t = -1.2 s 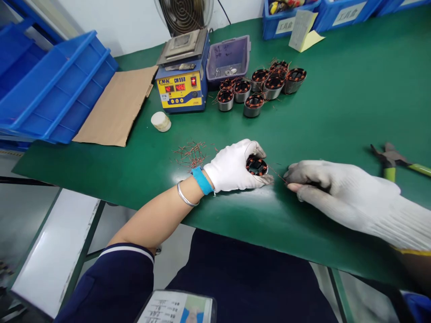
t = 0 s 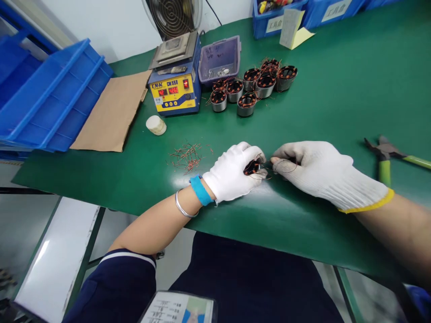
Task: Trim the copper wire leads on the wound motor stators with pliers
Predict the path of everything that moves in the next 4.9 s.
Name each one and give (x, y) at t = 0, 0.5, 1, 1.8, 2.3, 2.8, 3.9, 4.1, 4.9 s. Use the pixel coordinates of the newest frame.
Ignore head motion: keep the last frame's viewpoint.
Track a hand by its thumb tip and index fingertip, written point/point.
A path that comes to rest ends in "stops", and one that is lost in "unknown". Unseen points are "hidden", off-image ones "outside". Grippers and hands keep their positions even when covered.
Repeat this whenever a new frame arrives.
copper-wound motor stator: (253, 167) (254, 169) (249, 170) (264, 175) (269, 179) (266, 178) (259, 170) (255, 168) (258, 175)
left hand: (262, 171)/(262, 165) (263, 169)/(260, 171) (249, 186)/(255, 156) (275, 146)/(272, 178) (287, 159)/(283, 178) (259, 127)/(261, 151) (273, 183)/(272, 137) (257, 184)/(266, 130) (261, 185)/(266, 135)
right hand: (270, 159)/(273, 165) (269, 180)/(271, 185) (264, 176)/(257, 167) (272, 176)/(294, 192) (282, 176)/(302, 193) (278, 175)/(304, 195) (279, 188)/(297, 199) (311, 208)/(337, 229) (282, 147)/(283, 137)

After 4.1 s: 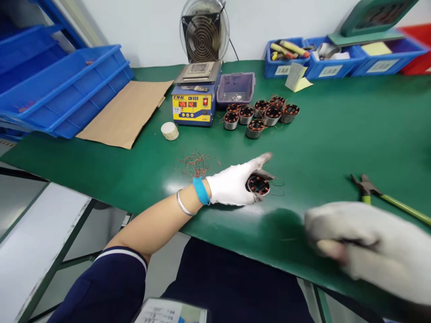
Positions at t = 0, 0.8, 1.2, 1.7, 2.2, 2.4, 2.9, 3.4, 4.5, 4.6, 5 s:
copper-wound motor stator: (258, 185) (260, 191) (260, 185) (261, 192) (262, 191) (261, 191) (263, 194) (260, 192) (266, 191) (276, 187) (282, 199)
left hand: (259, 199)/(271, 153) (261, 201)/(270, 157) (270, 194)/(267, 182) (260, 170)/(261, 169) (271, 204)/(262, 185) (264, 205)/(267, 184) (265, 207)/(269, 185) (265, 206)/(267, 184) (267, 208)/(273, 180) (282, 203)/(276, 187) (273, 233)/(290, 214)
right hand: (307, 225)/(327, 248) (284, 170)/(284, 161) (269, 198)/(264, 168) (281, 192)/(273, 176) (282, 181)/(278, 171) (277, 188)/(277, 190) (284, 196)/(283, 199) (282, 209)/(281, 208) (283, 195)/(281, 198) (292, 190)/(288, 196) (290, 205)/(293, 211)

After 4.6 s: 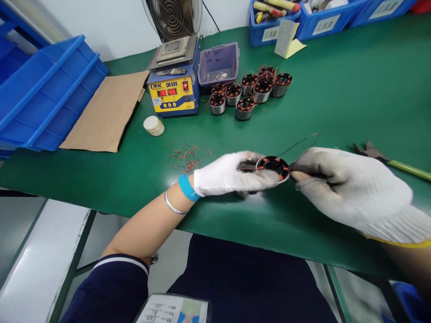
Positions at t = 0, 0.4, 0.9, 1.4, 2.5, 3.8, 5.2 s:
copper-wound motor stator: (272, 170) (279, 183) (273, 185) (275, 185) (263, 186) (262, 182) (258, 181)
left hand: (279, 188)/(273, 170) (271, 223)/(288, 200) (283, 176)/(271, 187) (307, 218)/(279, 197) (277, 207)/(263, 182) (274, 200)/(261, 142) (273, 201)/(269, 150)
right hand: (290, 172)/(287, 178) (289, 187)/(294, 193) (290, 181)/(296, 189) (288, 180)/(300, 189) (281, 187)/(283, 190) (269, 165)/(263, 146) (277, 183)/(278, 186)

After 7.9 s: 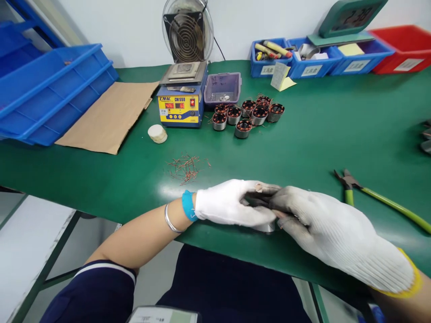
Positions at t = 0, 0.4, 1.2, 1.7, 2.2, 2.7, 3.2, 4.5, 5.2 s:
copper-wound motor stator: (263, 216) (256, 202) (264, 193) (255, 195) (250, 190) (255, 186) (254, 185) (258, 202) (244, 200)
left hand: (278, 225)/(288, 204) (256, 211)/(259, 203) (269, 210)/(252, 191) (264, 206)/(256, 186) (254, 200)/(252, 187) (272, 196)/(255, 177) (268, 195)/(255, 173) (255, 210)/(268, 195) (249, 203)/(251, 181)
right hand: (277, 209)/(267, 208) (272, 203)/(270, 205) (293, 192)/(293, 195) (300, 190)/(298, 193) (308, 174)/(308, 186) (286, 169)/(286, 192) (298, 163)/(289, 170) (269, 199)/(260, 180) (251, 202)/(250, 201)

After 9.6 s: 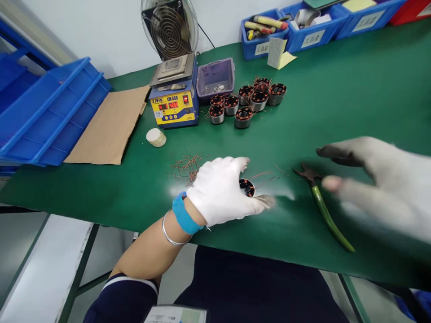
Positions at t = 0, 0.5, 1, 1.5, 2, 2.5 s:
copper-wound motor stator: (246, 189) (249, 184) stops
green-handled cutting pliers: (321, 195) (321, 195) (314, 205) (304, 218) (290, 202) (294, 204)
left hand: (266, 197)/(247, 168) (263, 183)/(254, 174) stops

